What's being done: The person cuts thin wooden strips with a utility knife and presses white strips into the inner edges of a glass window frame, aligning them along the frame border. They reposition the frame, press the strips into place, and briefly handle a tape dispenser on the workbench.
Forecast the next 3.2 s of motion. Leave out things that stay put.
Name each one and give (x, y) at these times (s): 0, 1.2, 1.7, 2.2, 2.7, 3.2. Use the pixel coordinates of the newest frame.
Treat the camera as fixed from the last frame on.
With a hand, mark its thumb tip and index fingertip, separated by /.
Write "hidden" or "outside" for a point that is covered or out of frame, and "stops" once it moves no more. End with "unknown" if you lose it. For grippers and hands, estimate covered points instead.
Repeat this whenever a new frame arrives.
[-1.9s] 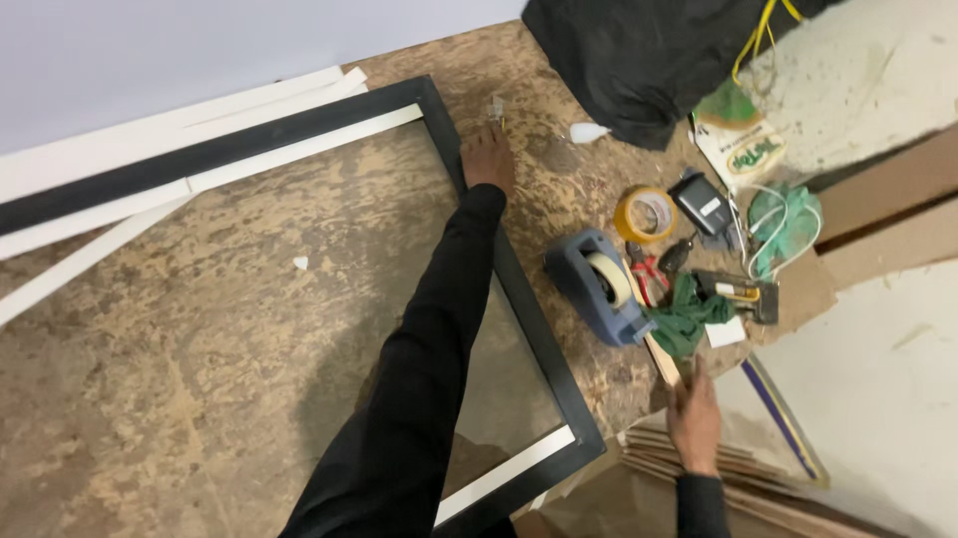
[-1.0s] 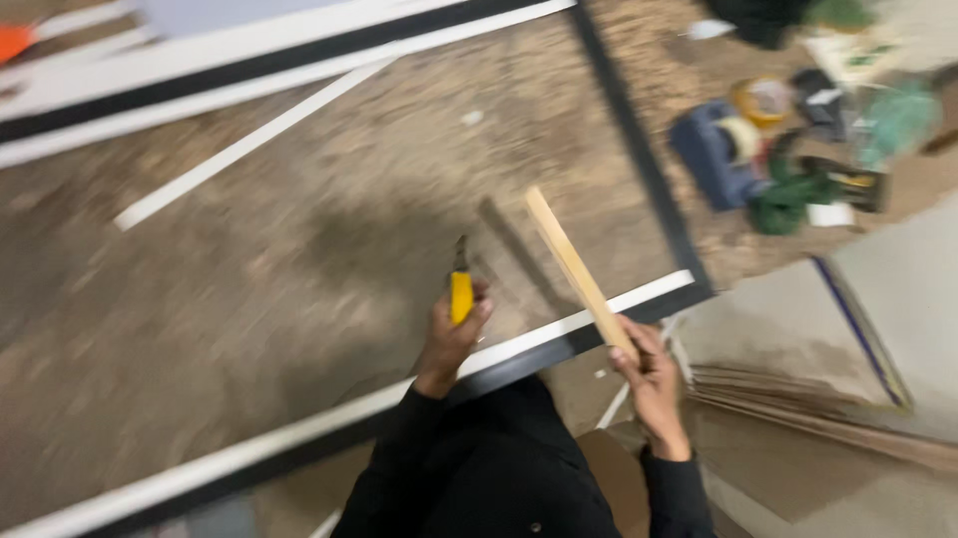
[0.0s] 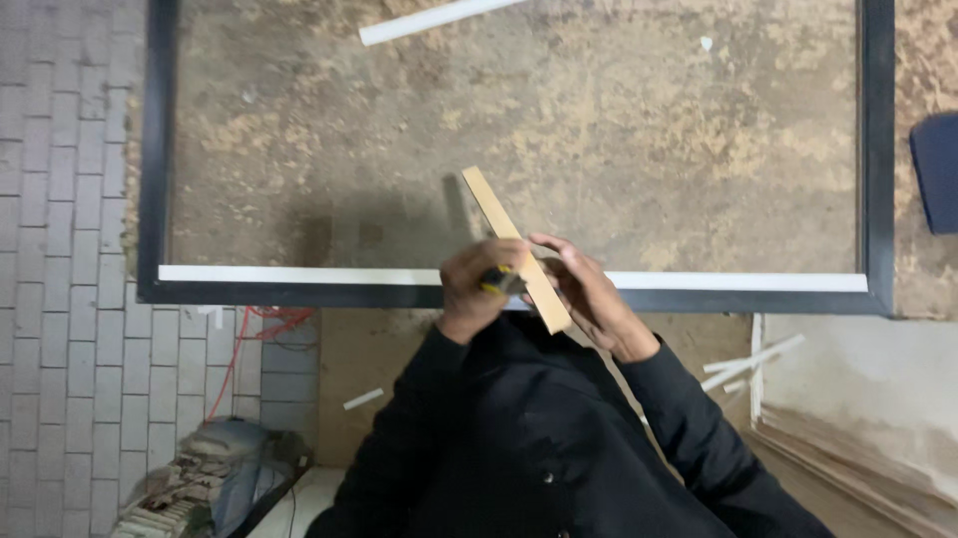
yellow utility knife: (495, 281) (482, 320) (474, 345) (466, 349) (438, 349) (432, 340)
thin light wooden strip: (515, 248) (707, 233) (767, 346) (797, 315) (832, 280) (820, 246)
left hand: (518, 262)/(520, 255) (472, 325)/(485, 295) (469, 344)/(470, 308) (450, 343)/(461, 317) (430, 343)/(443, 309) (422, 330)/(441, 302)
right hand: (562, 253)/(535, 237) (665, 293)/(684, 267) (737, 323)/(748, 320) (735, 316)/(765, 325) (790, 313)/(848, 319) (791, 301)/(861, 303)

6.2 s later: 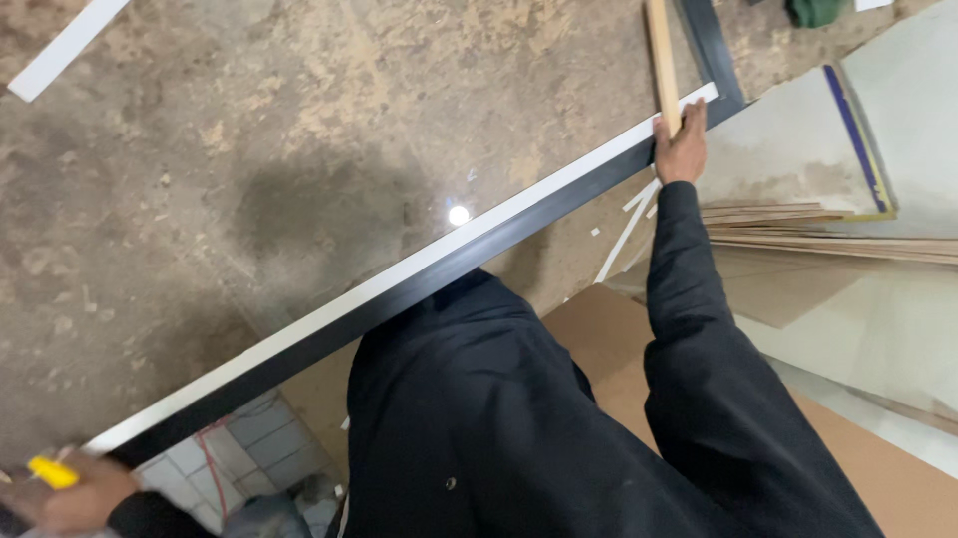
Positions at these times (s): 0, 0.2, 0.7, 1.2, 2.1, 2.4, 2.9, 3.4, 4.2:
yellow utility knife: (49, 472) (163, 396) (405, 312) (410, 312) stops
thin light wooden strip: (660, 45) (675, 42) (550, 80) (409, 144) (374, 192) (382, 187) stops
left hand: (66, 449)/outside (176, 373)/(114, 373) (411, 310)/(380, 277) (416, 313)/(376, 272) (404, 321)/(391, 281) stops
right hand: (655, 107)/(689, 90) (661, 109)/(713, 79) (564, 173)/(562, 161) (456, 204)/(442, 178) (413, 252)/(387, 222) (421, 253)/(387, 220) (420, 256)/(385, 225) (398, 246)/(379, 206) (451, 296)/(413, 252)

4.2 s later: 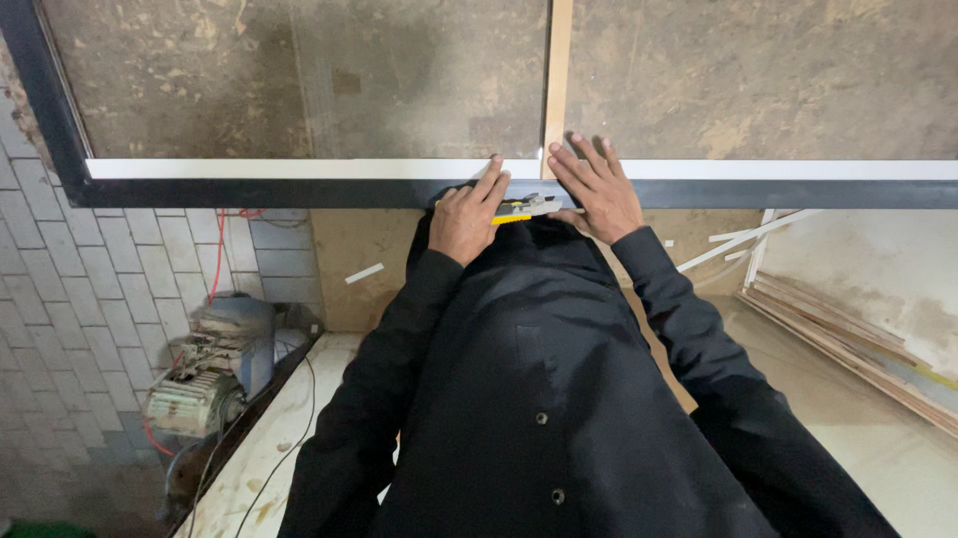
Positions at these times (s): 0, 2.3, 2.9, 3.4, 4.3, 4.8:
yellow utility knife: (507, 217) outside (432, 133) (471, 191) (484, 188) (491, 99)
thin light wooden strip: (558, 72) hidden (569, 95) (563, 70) (559, 71) (554, 67)
left hand: (490, 219)/(503, 174) (363, 25)/(388, 26) (453, 171)/(492, 147) (474, 212)/(524, 169) (488, 211)/(539, 172) (505, 152)/(533, 150)

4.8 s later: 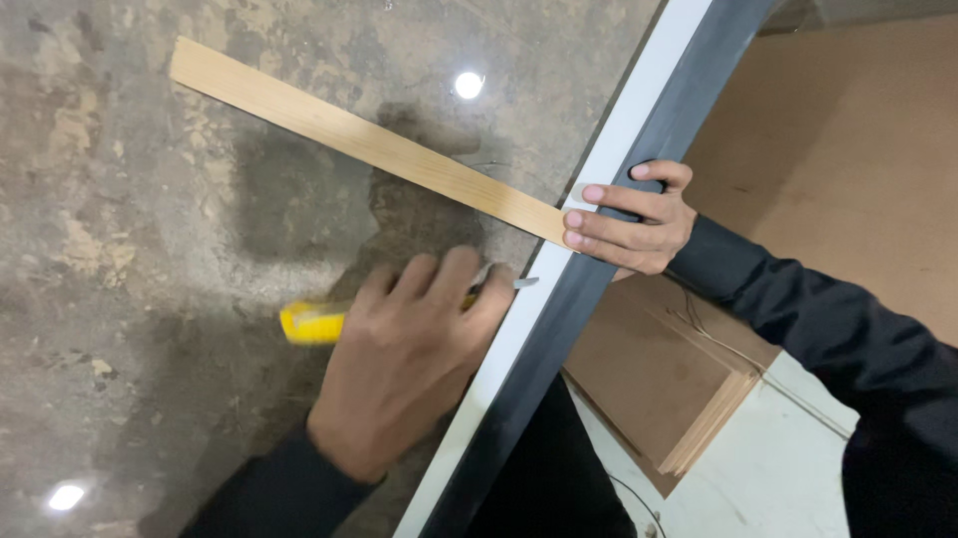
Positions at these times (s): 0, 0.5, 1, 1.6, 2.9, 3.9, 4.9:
yellow utility knife: (392, 308) (432, 245) (433, 240) (432, 243) (429, 226) (424, 225) (433, 226)
left hand: (477, 315)/(493, 269) (528, 270)/(525, 248) (533, 262)/(532, 235) (534, 258)/(533, 232) (514, 250)/(500, 245) (514, 251)/(498, 245) (517, 262)/(516, 244)
right hand: (584, 253)/(572, 234) (595, 253)/(575, 237) (573, 243)/(570, 238) (570, 245)/(567, 239) (576, 276)/(560, 225) (595, 282)/(556, 228) (601, 283)/(555, 231)

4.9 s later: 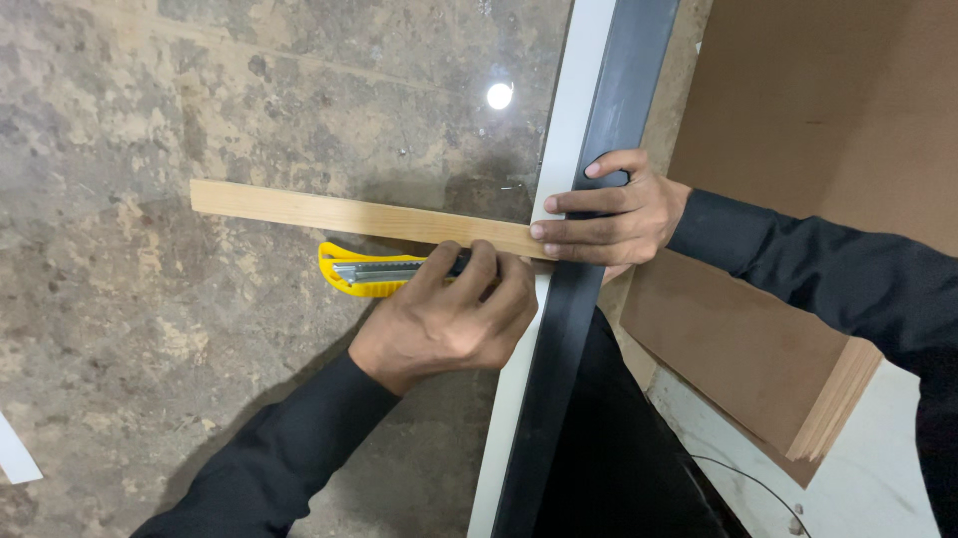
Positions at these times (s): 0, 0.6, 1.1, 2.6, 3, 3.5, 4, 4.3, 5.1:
yellow utility knife: (416, 272) (421, 275) (411, 274) (418, 272) (420, 273) (420, 276) (411, 274) (398, 273) (363, 277)
left hand: (500, 287)/(496, 270) (510, 292)/(498, 269) (496, 282)/(489, 267) (504, 284)/(506, 271) (505, 283)/(504, 270) (504, 284)/(497, 276) (495, 274)/(483, 274) (495, 269)/(474, 277) (461, 270)/(454, 270)
right hand: (601, 285)/(547, 244) (600, 286)/(548, 246) (585, 291)/(550, 248) (588, 282)/(552, 245) (575, 283)/(552, 246) (588, 286)/(550, 248) stops

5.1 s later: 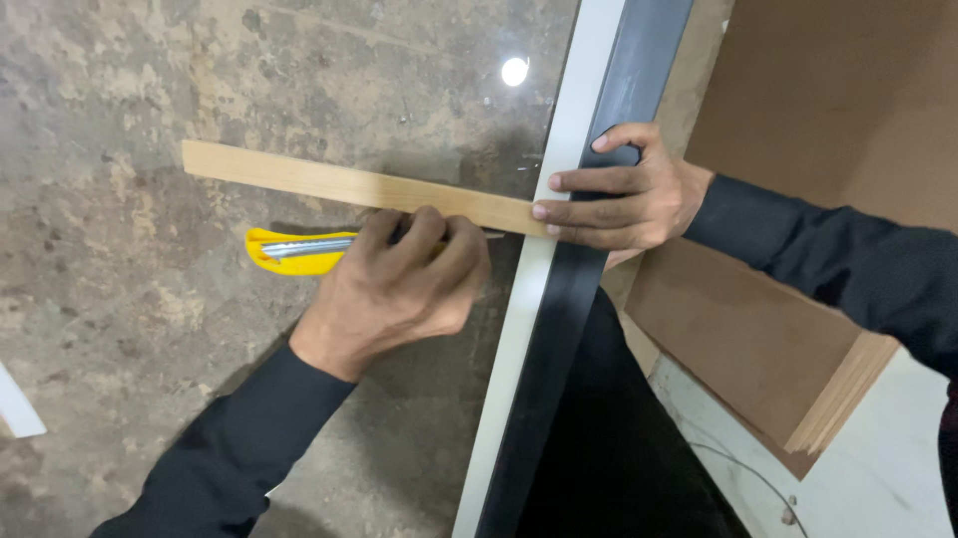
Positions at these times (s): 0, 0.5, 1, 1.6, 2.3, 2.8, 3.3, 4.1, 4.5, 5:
yellow utility knife: (355, 248) (407, 254) (417, 258) (416, 259) (408, 254) (390, 251) (382, 250) (412, 254) stops
left hand: (458, 245)/(450, 245) (494, 258)/(497, 245) (503, 268)/(504, 248) (507, 268)/(502, 246) (496, 260)/(480, 255) (484, 250)/(463, 263) (475, 244)/(456, 266) (497, 261)/(496, 250) (501, 264)/(502, 248) (504, 262)/(482, 265)

